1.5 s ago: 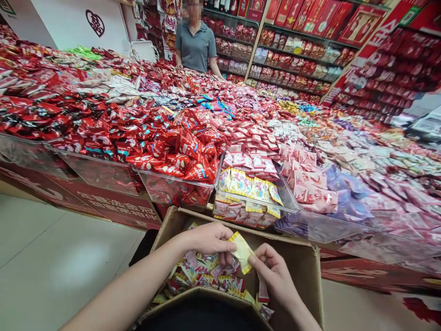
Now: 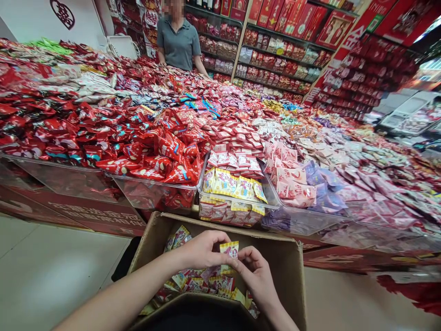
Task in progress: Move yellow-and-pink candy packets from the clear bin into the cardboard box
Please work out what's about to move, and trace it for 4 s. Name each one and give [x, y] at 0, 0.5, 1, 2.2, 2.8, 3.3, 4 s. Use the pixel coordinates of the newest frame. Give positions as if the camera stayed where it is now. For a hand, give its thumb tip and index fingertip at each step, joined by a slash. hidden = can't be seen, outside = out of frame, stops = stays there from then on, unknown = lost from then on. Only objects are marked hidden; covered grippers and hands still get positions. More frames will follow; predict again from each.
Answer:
yellow candy packet: [229, 255] [229, 254] [229, 250] [252, 254] [223, 184] [218, 187] [217, 186]
left hand: [235, 260]/[234, 251] [232, 270]/[231, 255] [232, 262]/[232, 252] [231, 279]/[237, 259] [224, 277]/[230, 259] [223, 280]/[230, 262] [222, 279]/[228, 262]
right hand: [233, 262]/[238, 261] [233, 262]/[234, 263] [235, 258]/[236, 263] [259, 253]/[258, 250] [224, 180]/[221, 182] [214, 190]/[211, 193] [215, 189]/[212, 188]

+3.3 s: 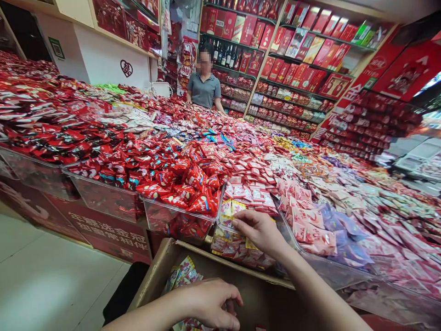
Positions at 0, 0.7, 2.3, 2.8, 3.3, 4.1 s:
left hand: outside/[245, 311] outside/[242, 309] outside/[229, 314] unknown
right hand: [236, 222]/[232, 224] [237, 222]/[233, 220] [240, 216]/[237, 214] [216, 330]/[212, 311] [222, 329]/[215, 326] [274, 278]/[261, 275]

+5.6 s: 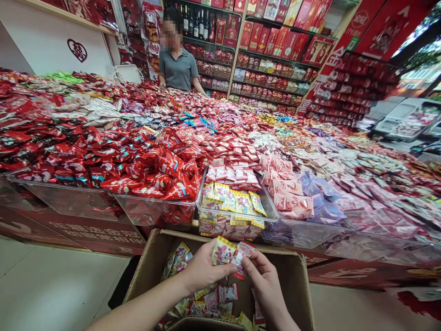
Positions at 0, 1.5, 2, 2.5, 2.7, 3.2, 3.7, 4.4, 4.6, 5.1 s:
pink candy packet with red edges: [241, 258] [244, 263] [251, 192] [232, 170] [237, 173] [237, 173] [237, 173] hidden hidden hidden
yellow candy packet: [223, 252] [220, 245] [217, 245] [216, 244] [222, 247] [237, 266] [239, 258] [244, 257] [263, 237] [256, 179]
pink candy packet with red edges: hidden hidden hidden hidden hidden hidden [216, 276] [220, 260] [220, 264] [224, 258]
left hand: [238, 267]/[233, 250] [236, 259]/[226, 253] [233, 258]/[224, 251] [229, 260]/[226, 247] [232, 265]/[228, 255] [239, 280]/[236, 274] [235, 260]/[230, 255] [235, 262]/[230, 255] [228, 258]/[231, 252] [231, 259]/[230, 252]
right hand: [243, 260]/[244, 260] [253, 253]/[251, 258] [254, 183]/[251, 184] [232, 161]/[230, 161] [237, 172]/[234, 170] [245, 259]/[245, 269] [254, 257]/[250, 259] [255, 263]/[251, 256] [275, 244]/[269, 232] [263, 170]/[258, 171]

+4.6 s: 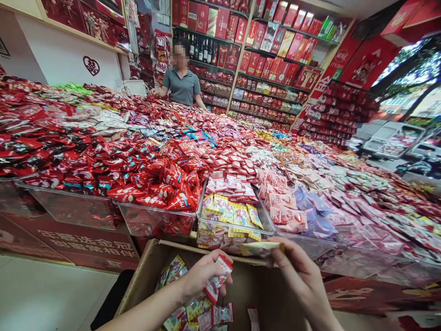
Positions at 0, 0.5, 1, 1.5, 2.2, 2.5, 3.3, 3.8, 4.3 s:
yellow candy packet: [261, 248] [255, 192] [237, 206] [230, 218] [228, 217] [229, 214] [226, 215] [224, 212] [220, 212]
left hand: [227, 270]/[230, 265] [230, 272]/[229, 265] [230, 275]/[230, 267] [229, 277]/[228, 270] [227, 280]/[228, 272] [226, 279]/[228, 273] [225, 284]/[229, 273] [226, 283]/[229, 273] [225, 291]/[230, 279]
right hand: [273, 256]/[267, 244] [261, 184]/[257, 185] [244, 195]/[238, 195] [235, 214]/[228, 213] [231, 220]/[226, 223] [233, 216]/[229, 219] [228, 220]/[226, 223] [224, 215]/[221, 208] [222, 216]/[220, 219]

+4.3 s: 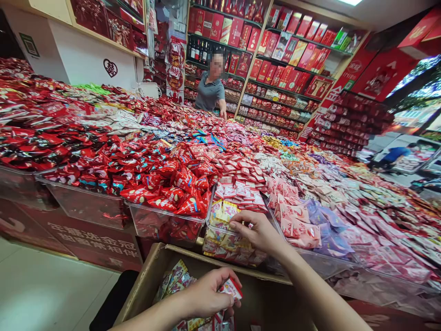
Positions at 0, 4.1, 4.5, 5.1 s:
pink candy packet with red edges: [230, 293] outside hidden hidden
left hand: [233, 304]/[238, 292] outside unknown
right hand: [233, 224]/[230, 227] outside outside outside

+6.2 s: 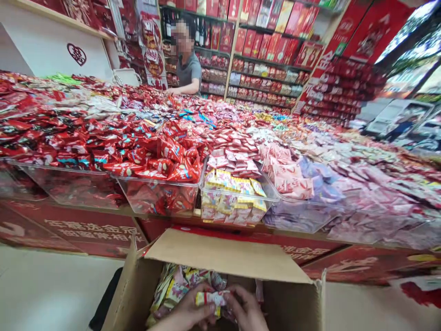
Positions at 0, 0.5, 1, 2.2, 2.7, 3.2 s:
pink candy packet with red edges: [219, 299] [243, 273] [213, 249] [234, 161] [230, 159] hidden
yellow candy packet: [205, 300] [193, 310] [206, 311] hidden hidden [204, 297]
left hand: [215, 301]/[212, 295] [206, 308]/[204, 307] [211, 263]/[215, 271] unknown
right hand: [225, 296]/[223, 297] [252, 281]/[245, 274] [227, 250]/[224, 231] [234, 164]/[233, 158] [233, 159]/[233, 160] [209, 291]/[205, 286]

